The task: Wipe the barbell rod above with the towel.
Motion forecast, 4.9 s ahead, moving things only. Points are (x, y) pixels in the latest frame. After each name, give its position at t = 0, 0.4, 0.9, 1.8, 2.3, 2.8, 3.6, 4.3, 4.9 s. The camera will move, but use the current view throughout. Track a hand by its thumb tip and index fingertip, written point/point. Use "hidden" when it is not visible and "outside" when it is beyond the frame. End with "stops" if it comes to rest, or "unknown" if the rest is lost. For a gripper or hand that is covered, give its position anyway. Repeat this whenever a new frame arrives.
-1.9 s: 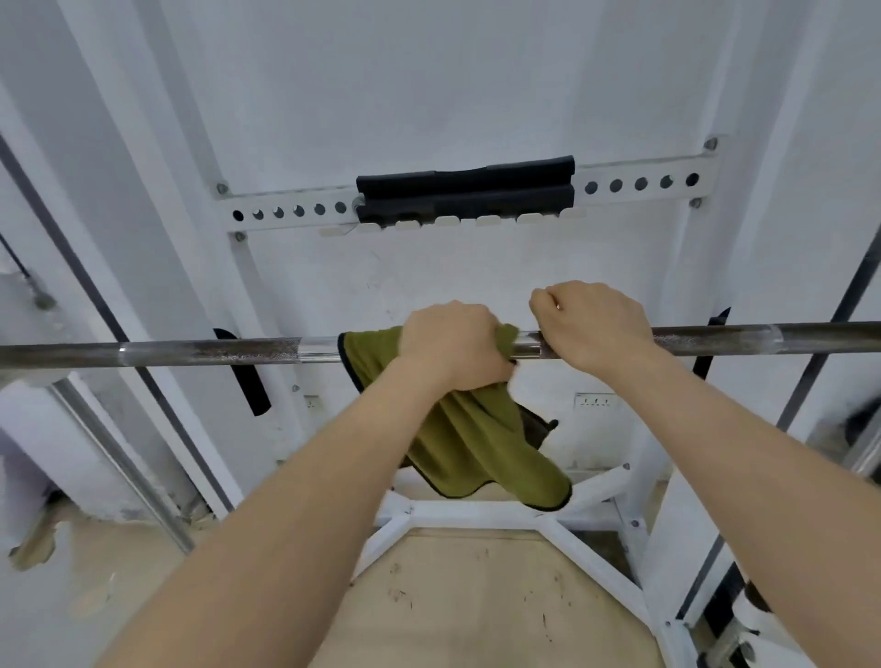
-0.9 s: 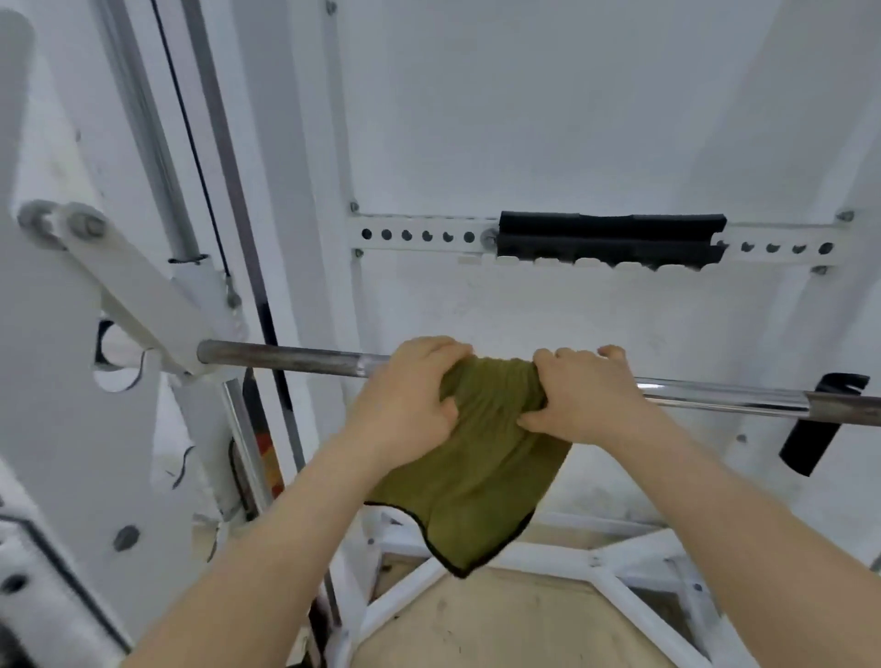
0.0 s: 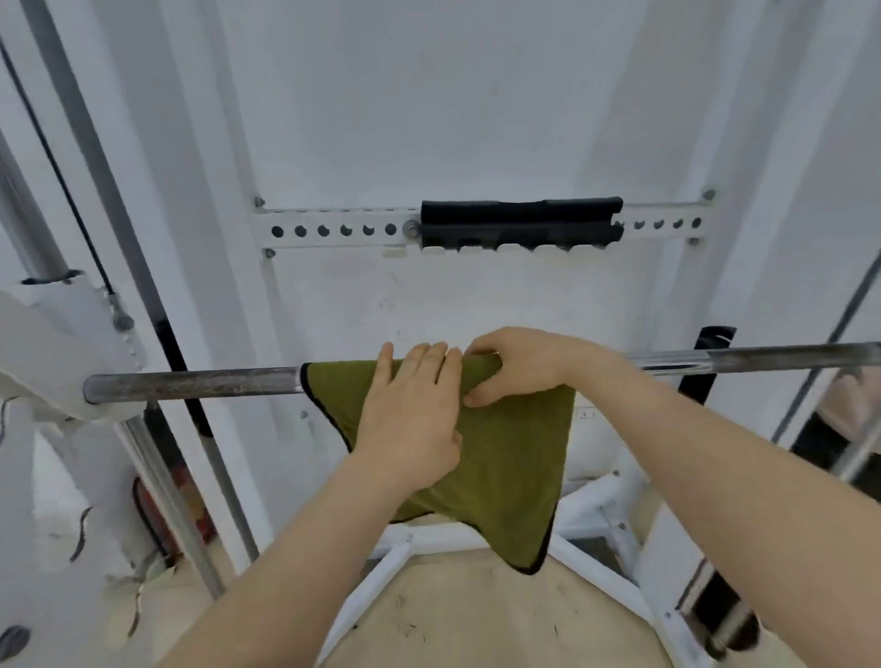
olive green towel with black trim: (482, 441) (457, 431) (324, 461) (199, 474) (343, 434) (581, 410) (862, 412) outside outside
left hand: (449, 415)/(452, 336) (550, 378)/(523, 368) (366, 384)/(346, 371) (217, 401)/(222, 395) (442, 377)/(436, 368) (677, 360)/(664, 356) (866, 355)/(850, 332) (703, 339)/(681, 376) (856, 344)/(799, 356)
right hand: (454, 394)/(460, 376) (570, 332)/(586, 364) (345, 358)/(360, 356) (246, 404)/(256, 383) (463, 384)/(463, 372) (694, 375)/(687, 359) outside outside/(865, 347) outside

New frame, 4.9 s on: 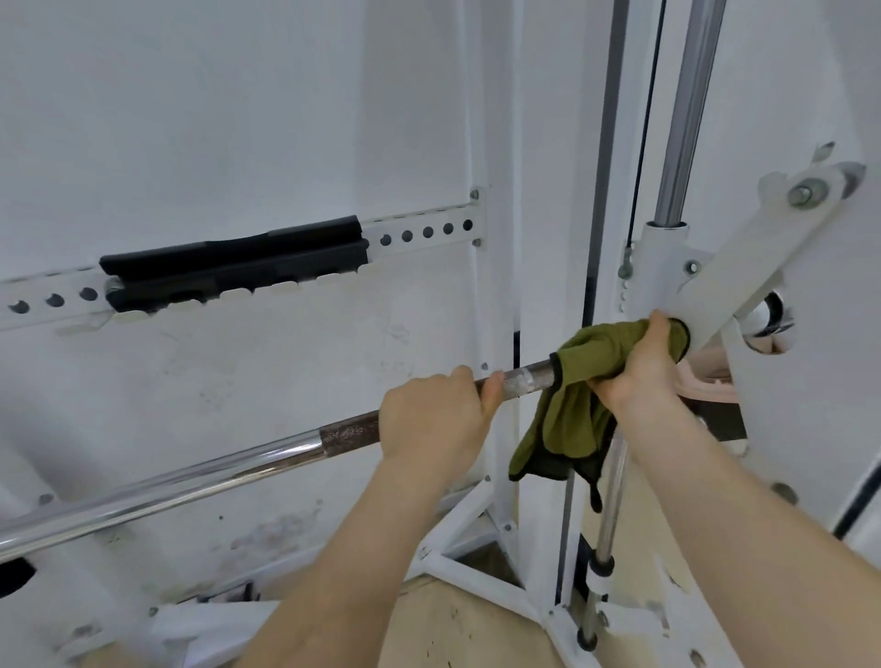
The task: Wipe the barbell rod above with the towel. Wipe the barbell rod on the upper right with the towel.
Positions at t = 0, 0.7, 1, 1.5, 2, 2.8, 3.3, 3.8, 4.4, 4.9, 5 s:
olive green towel with black trim: (585, 393) (560, 420) (601, 380) (292, 534) (155, 575) (565, 428) (691, 399) (789, 526) outside outside outside
left hand: (495, 378)/(455, 399) (500, 418)/(472, 382) (508, 424)/(504, 369) (160, 530)/(170, 486) outside (528, 431)/(510, 380) (649, 365)/(663, 357) outside outside outside outside
right hand: (650, 302)/(612, 327) (614, 334)/(586, 345) (608, 350)/(585, 360) (311, 477)/(312, 473) (136, 510)/(149, 481) (595, 421)/(569, 379) (691, 432)/(689, 372) (851, 535)/(805, 524) outside outside outside

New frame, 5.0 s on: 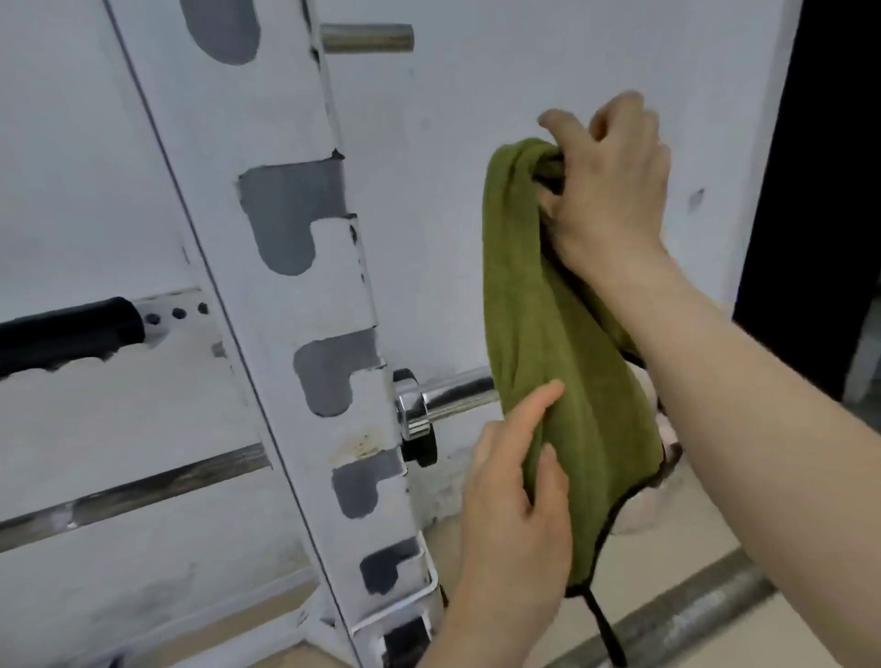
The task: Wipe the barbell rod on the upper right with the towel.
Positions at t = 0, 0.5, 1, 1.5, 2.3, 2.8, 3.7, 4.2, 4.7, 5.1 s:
olive green towel with black trim: (564, 365) (435, 457) (528, 403) (581, 403) (607, 393) (552, 420) (509, 409) (489, 413) (476, 399) (530, 400)
left hand: (548, 442)/(566, 376) (498, 519)/(493, 465) (505, 480)/(483, 400) (468, 433)/(450, 372) (474, 401)/(474, 388) (479, 419)/(466, 360) (461, 423)/(428, 365) (453, 445)/(409, 375) (457, 457)/(413, 388) (450, 464)/(425, 387)
right hand: (547, 180)/(563, 122) (378, 391)/(402, 396) (469, 353)/(479, 375) (532, 346)/(537, 370) (598, 323)/(602, 336) (587, 358)/(571, 363) (448, 371)/(455, 388) (380, 380)/(386, 403) (386, 374)/(404, 396) (402, 369)/(421, 385)

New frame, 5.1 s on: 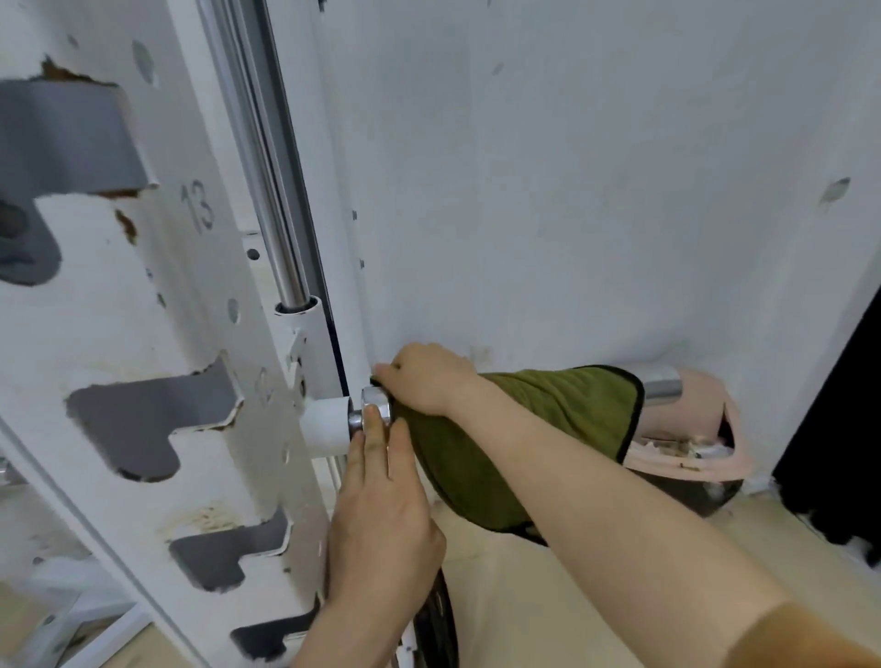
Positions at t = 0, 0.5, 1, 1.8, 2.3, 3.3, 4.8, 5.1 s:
olive green towel with black trim: (530, 434) (568, 414) (589, 414) (454, 436) (462, 443) (562, 440) (424, 417) (427, 405)
left hand: (404, 502)/(392, 402) (416, 500)/(384, 405) (405, 479)/(380, 399) (480, 450)/(438, 430) (435, 501)/(407, 428) (432, 476)/(429, 399) (422, 548)/(386, 453) (441, 546)/(412, 453)
right hand: (382, 369)/(402, 391) (400, 379)/(413, 397) (464, 378)/(472, 398) (496, 399)/(497, 359) (418, 415)/(404, 380) (601, 425)/(604, 394) (401, 440)/(390, 412) (410, 379)/(402, 373)

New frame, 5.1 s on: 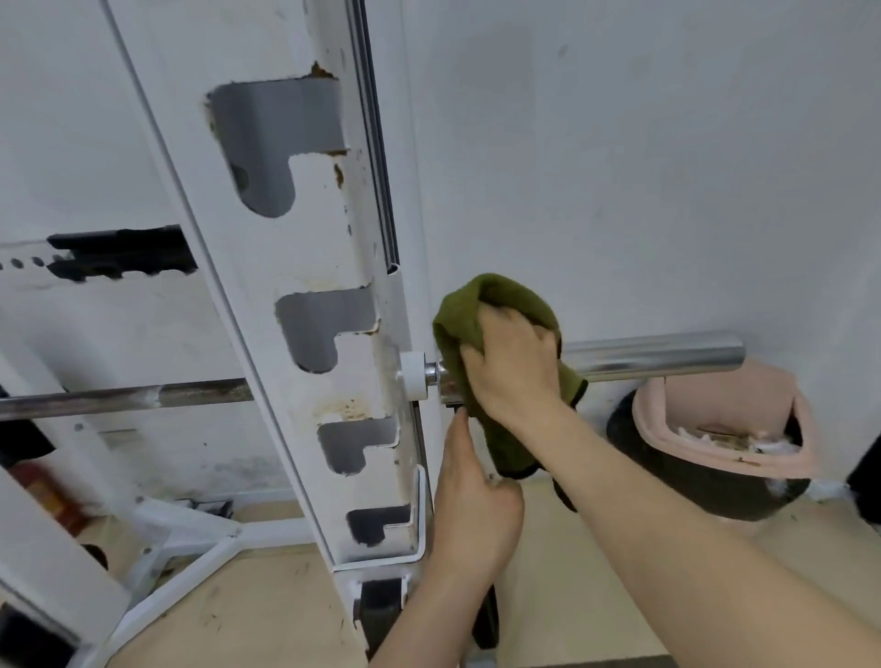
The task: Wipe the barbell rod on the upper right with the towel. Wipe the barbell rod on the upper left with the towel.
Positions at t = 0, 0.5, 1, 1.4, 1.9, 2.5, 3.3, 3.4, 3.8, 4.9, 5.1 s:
olive green towel with black trim: (496, 358) (566, 512) outside hidden outside outside outside outside outside outside outside
left hand: (507, 475)/(483, 395) (616, 559)/(526, 409) outside unknown
right hand: (481, 334)/(474, 330) (551, 429)/(534, 440) outside unknown

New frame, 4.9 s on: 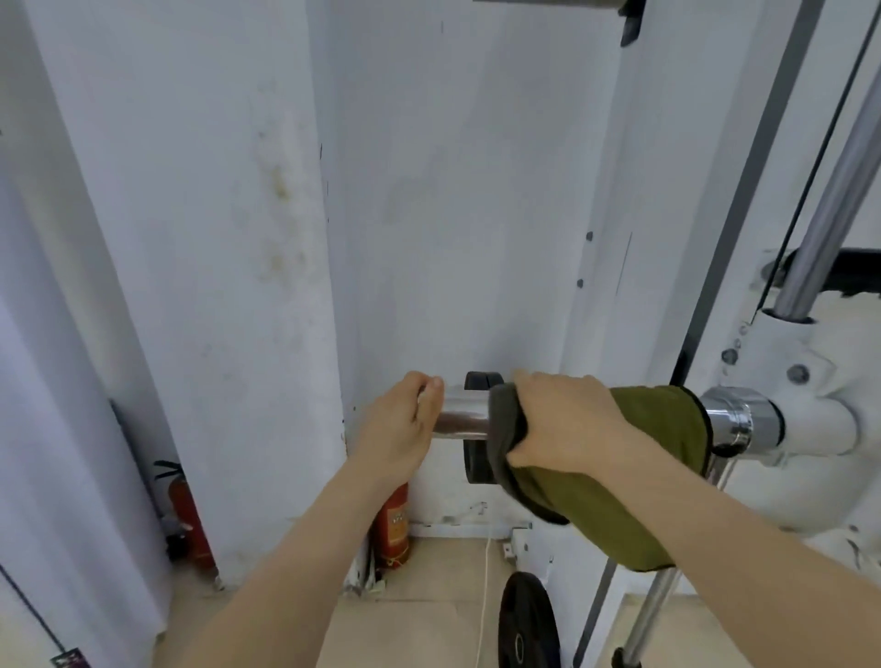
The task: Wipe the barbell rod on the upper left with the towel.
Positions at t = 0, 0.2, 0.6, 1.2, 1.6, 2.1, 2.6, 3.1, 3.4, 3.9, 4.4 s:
olive green towel with black trim: (606, 461) (521, 483) (593, 497) (580, 500) (642, 474) (686, 522) (744, 519) (675, 465) (605, 501) (690, 478) (519, 484)
left hand: (435, 378)/(439, 400) (416, 387)/(429, 403) (432, 386)/(445, 397) (437, 389)/(448, 398) (524, 366)/(496, 412) (584, 366)/(555, 408) (576, 390)/(556, 426) (571, 413)/(569, 394) (552, 420)/(574, 387) (711, 445)/(694, 418) (488, 427)/(511, 388)
right hand: (506, 449)/(516, 402) (427, 438)/(443, 391) (539, 456)/(537, 427) (557, 453)/(556, 412) (599, 439)/(607, 391) (628, 438)/(632, 390) (704, 453)/(699, 414) (637, 370)/(661, 417) (608, 382)/(617, 418) (750, 470)/(759, 401) (623, 456)/(635, 381)

